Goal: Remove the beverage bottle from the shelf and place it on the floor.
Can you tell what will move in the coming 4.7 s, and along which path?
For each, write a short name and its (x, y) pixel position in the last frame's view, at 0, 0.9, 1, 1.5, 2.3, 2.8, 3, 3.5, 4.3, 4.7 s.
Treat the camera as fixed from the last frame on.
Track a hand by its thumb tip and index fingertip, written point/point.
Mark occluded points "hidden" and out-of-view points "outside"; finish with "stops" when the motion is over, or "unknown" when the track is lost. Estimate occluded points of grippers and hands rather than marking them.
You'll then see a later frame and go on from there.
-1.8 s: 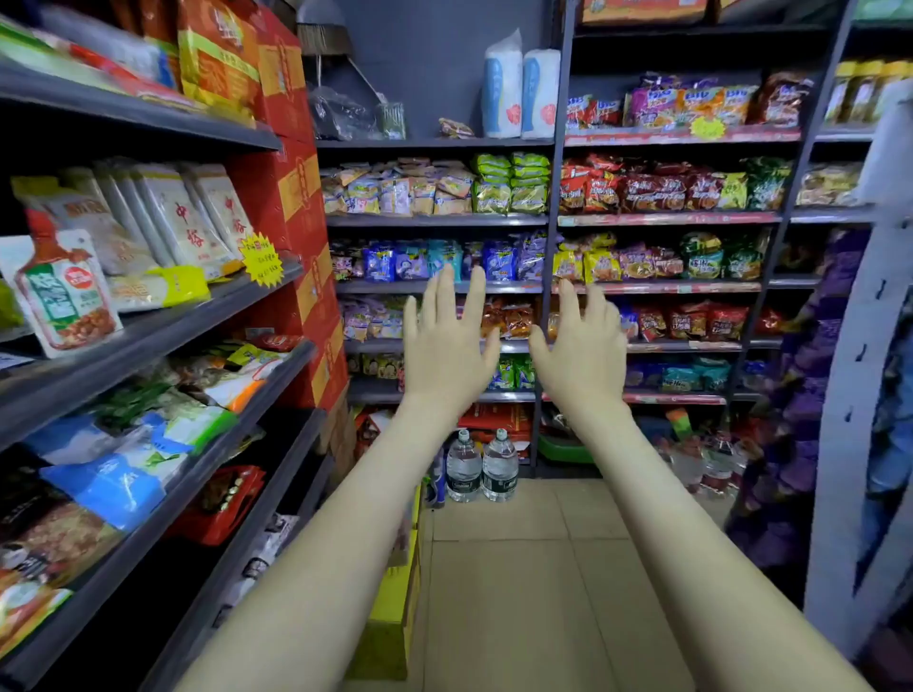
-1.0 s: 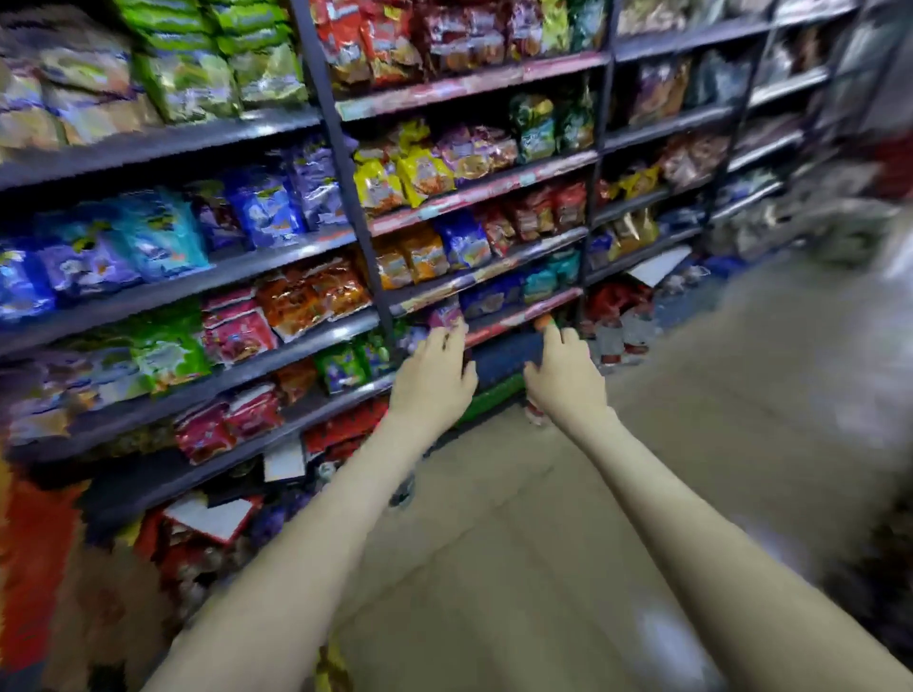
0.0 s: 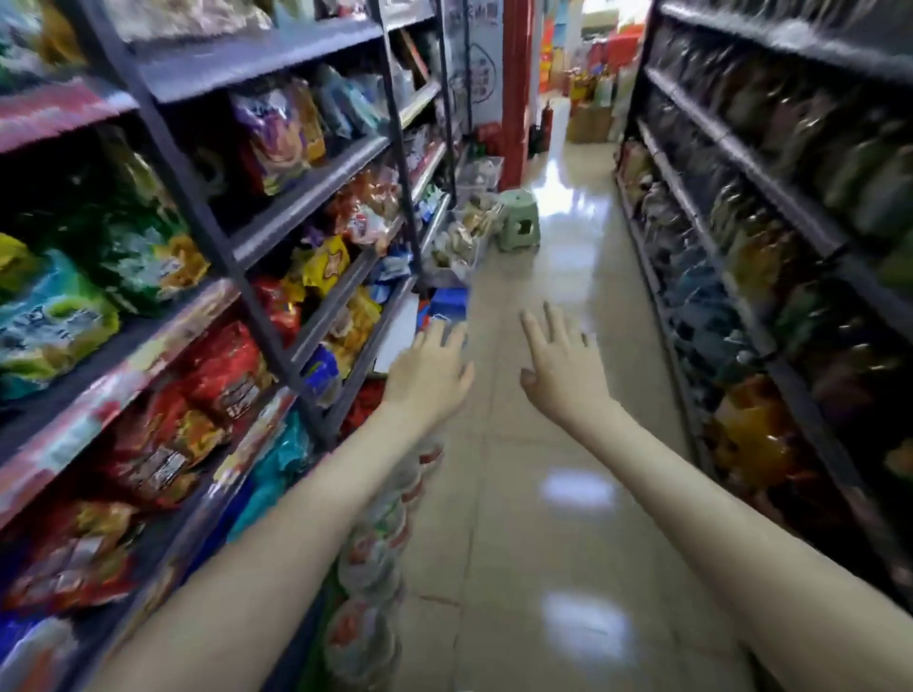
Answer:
left hand: (470, 357)/(461, 319) (586, 130)/(587, 118) (587, 116)/(587, 105) (612, 68)/(616, 61) (632, 27)/(636, 19) (659, 14)/(664, 4) (660, 35)/(667, 28) (662, 53)/(673, 44) (670, 65)/(685, 50) (673, 66)/(687, 54)
right hand: (533, 374)/(530, 313) (611, 132)/(615, 113) (610, 118)/(614, 101) (632, 67)/(640, 53) (646, 25)/(654, 13) (665, 14)/(673, 2) (659, 35)/(666, 24) (663, 62)/(676, 52) (682, 64)/(695, 41) (688, 67)/(701, 55)

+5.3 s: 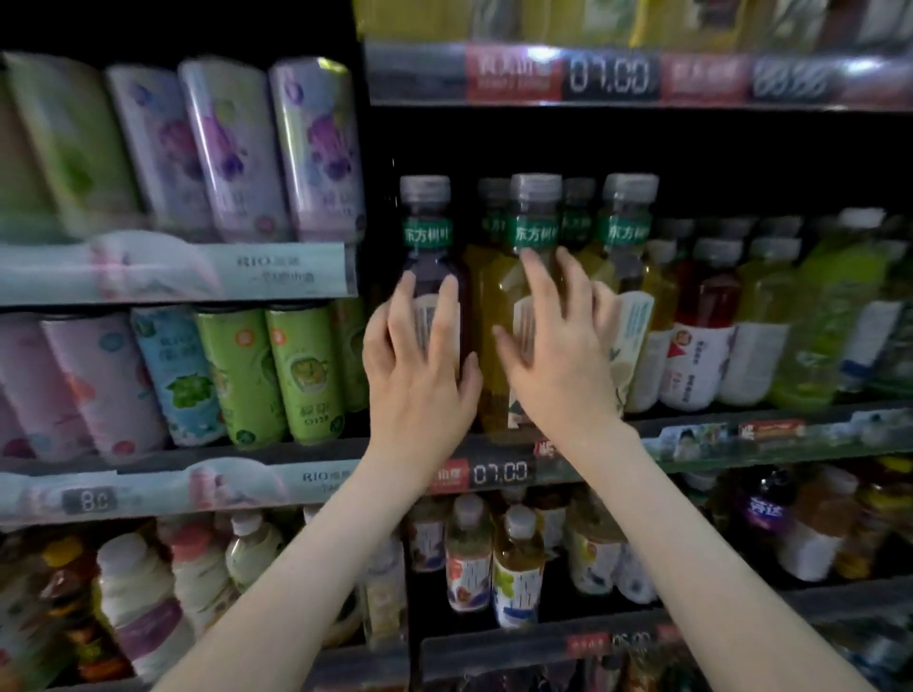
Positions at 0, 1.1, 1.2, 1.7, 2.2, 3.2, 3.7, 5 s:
red vitamin water bottle: (638, 568) (638, 568) (651, 552) (720, 578) outside hidden hidden hidden
brown tea bottle with green neck band: (688, 513) (688, 513) (688, 513) (688, 513) (688, 513) (695, 529) (699, 538) outside
left hand: (463, 356)/(440, 285) (608, 519)/(601, 470) (607, 514)/(598, 479) (617, 547)/(602, 485) outside outside (726, 561)/(705, 525) outside
right hand: (500, 324)/(533, 252) (642, 523)/(634, 477) (642, 525)/(633, 480) (721, 544)/(726, 522) outside outside (726, 544)/(720, 483) outside

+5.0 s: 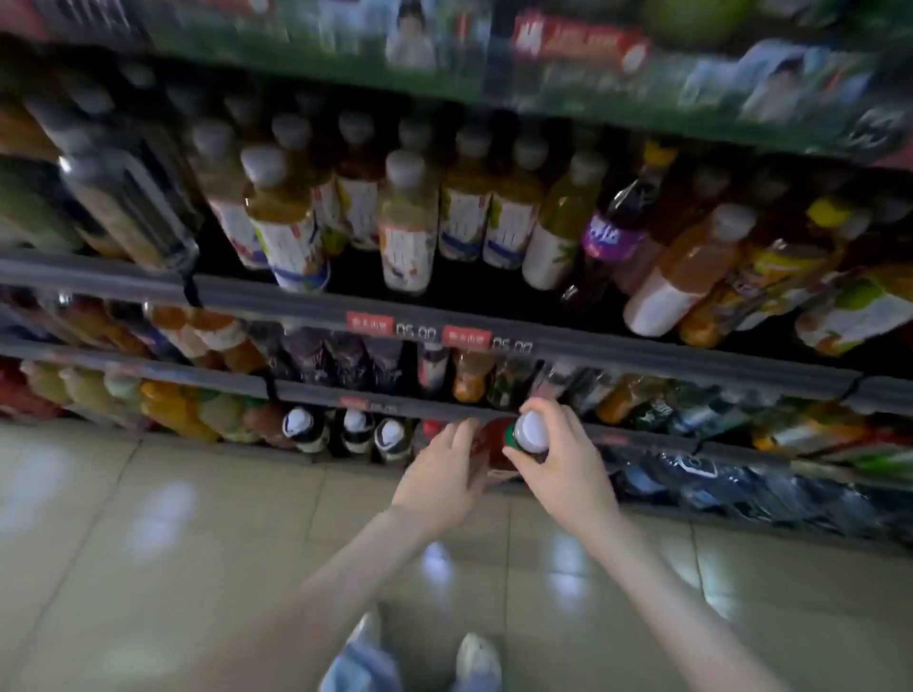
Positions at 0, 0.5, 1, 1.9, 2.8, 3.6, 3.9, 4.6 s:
brown tea bottle with green neck band: (509, 442) (447, 556) (457, 571) stops
purple Fanta bottle with yellow cap: (613, 235) hidden hidden (613, 227) (630, 384) (516, 566) (497, 573) hidden
left hand: (482, 465)/(475, 417) (426, 575)/(414, 546) (431, 570)/(424, 543) (617, 273)/(619, 219) (620, 441)/(604, 365) (443, 591)/(442, 560) (452, 601)/(451, 568) (600, 510)/(596, 476)
right hand: (501, 450)/(517, 414) (453, 561)/(456, 547) (449, 557)/(460, 527) (595, 225)/(648, 167) (627, 399)/(690, 320) (514, 575)/(521, 566) (499, 578)/(502, 570) (621, 510)/(630, 492)

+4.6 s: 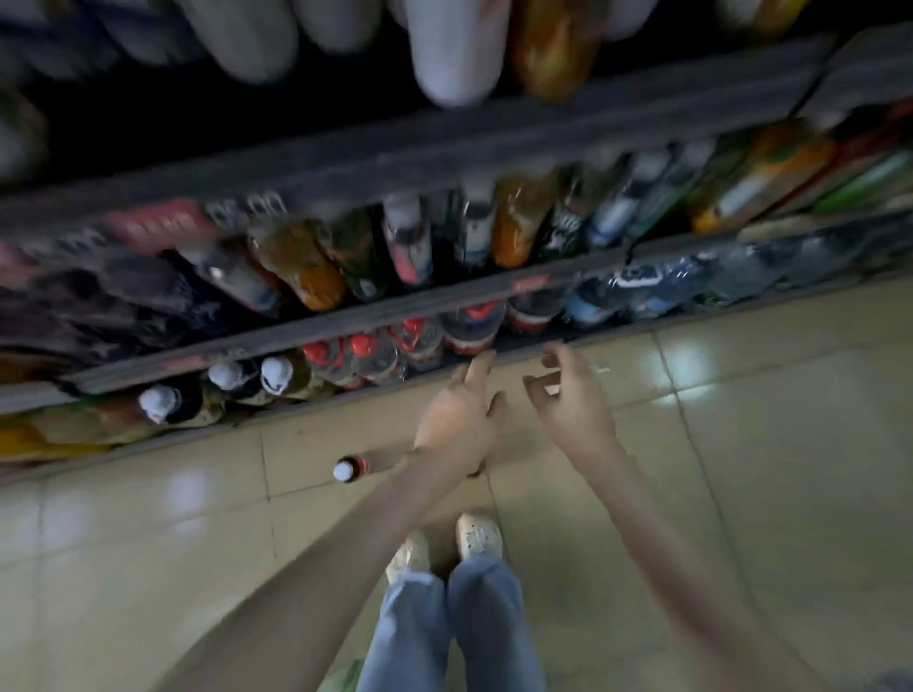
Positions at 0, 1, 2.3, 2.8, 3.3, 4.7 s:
iced tea bottle with yellow cap: (553, 43) (566, 5) (380, 496) stops
left hand: (499, 391)/(488, 348) outside (325, 542)/(303, 528) (318, 545)/(305, 529) (126, 405)/(111, 366) unknown
right hand: (528, 379)/(539, 350) outside (356, 511)/(361, 490) (345, 504)/(351, 478) (184, 416)/(179, 362) unknown

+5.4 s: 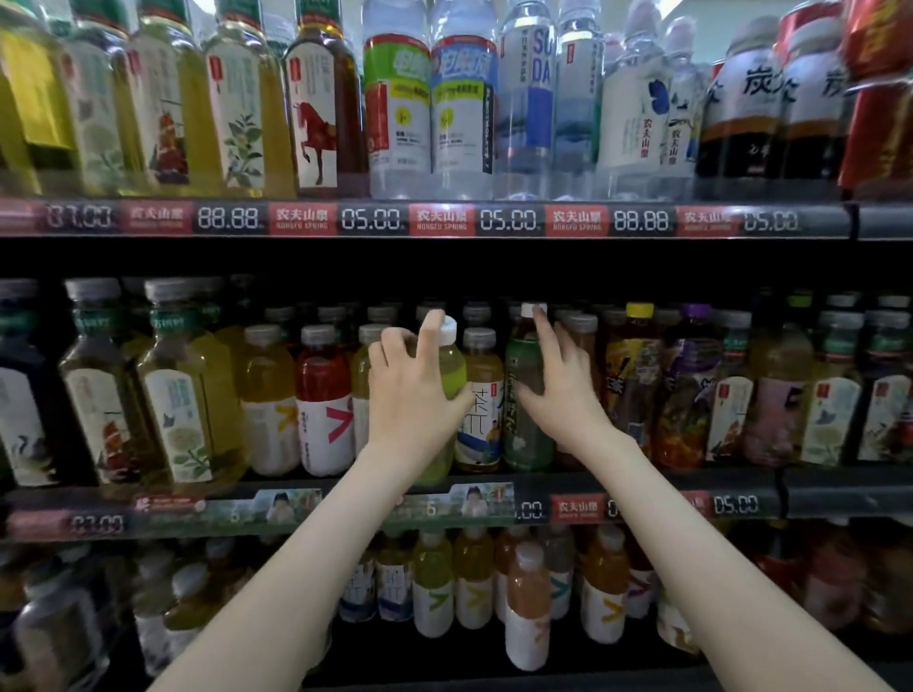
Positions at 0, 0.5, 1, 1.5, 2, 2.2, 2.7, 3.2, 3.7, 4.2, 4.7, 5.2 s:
light green tea bottle: (445, 392) (439, 426) (494, 503) outside outside outside outside outside hidden hidden hidden hidden
dark green tea bottle: (526, 397) (534, 396) (613, 423) outside outside outside outside outside hidden hidden hidden hidden
amber Tea Pi bottle with white and blue label: (481, 404) (481, 404) (481, 404) (481, 404) (481, 404) (481, 404) (481, 404) (481, 404) (481, 404) (478, 398) (456, 471) (392, 629)
left hand: (464, 382)/(432, 316) (451, 383)/(422, 384) (478, 418)/(448, 426) outside outside outside outside outside (445, 500)/(429, 458) (400, 493)/(389, 447) (455, 526)/(413, 456) (377, 679)/(356, 610)
right hand: (514, 378)/(536, 303) (510, 371)/(521, 309) (614, 341)/(639, 343) outside outside outside outside outside/(637, 687) (480, 442)/(518, 394) (447, 423)/(488, 393) (402, 539)/(450, 448) (355, 671)/(393, 611)

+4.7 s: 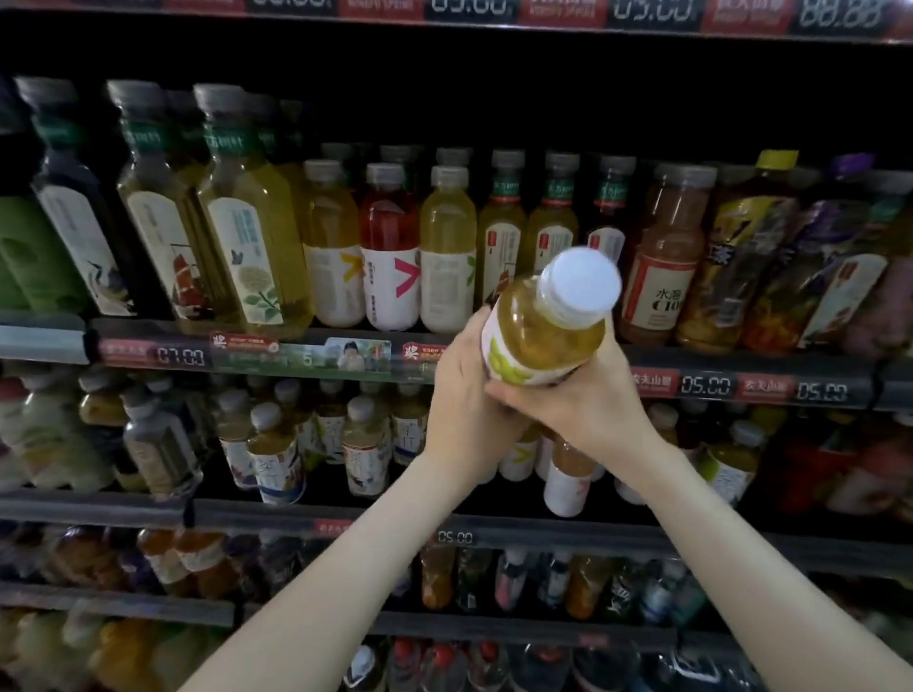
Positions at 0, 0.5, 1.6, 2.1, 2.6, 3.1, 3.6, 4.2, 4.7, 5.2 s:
amber Tea Pi bottle with white and blue label: (542, 328) (456, 473) (408, 454) (406, 447) (402, 444) (407, 435) stops
pale Tea Pi bottle with white and orange label: (365, 448) (365, 448) (338, 464) (364, 441) stops
left hand: (535, 382)/(498, 308) (439, 507)/(418, 453) (355, 476)/(309, 455) (376, 455)/(340, 415) (350, 481)/(333, 448) (369, 483)/(352, 444) (529, 477)/(524, 437) (537, 330)/(536, 284) (542, 332)/(540, 287) (649, 335)/(655, 281)
right hand: (489, 386)/(540, 302) (422, 499)/(453, 457) (387, 470)/(409, 443) (402, 473)/(427, 442) (399, 474)/(428, 442) (471, 478)/(493, 443) (580, 472)/(588, 417) (652, 260)/(699, 180) (657, 248)/(680, 185) (730, 275)/(756, 208)

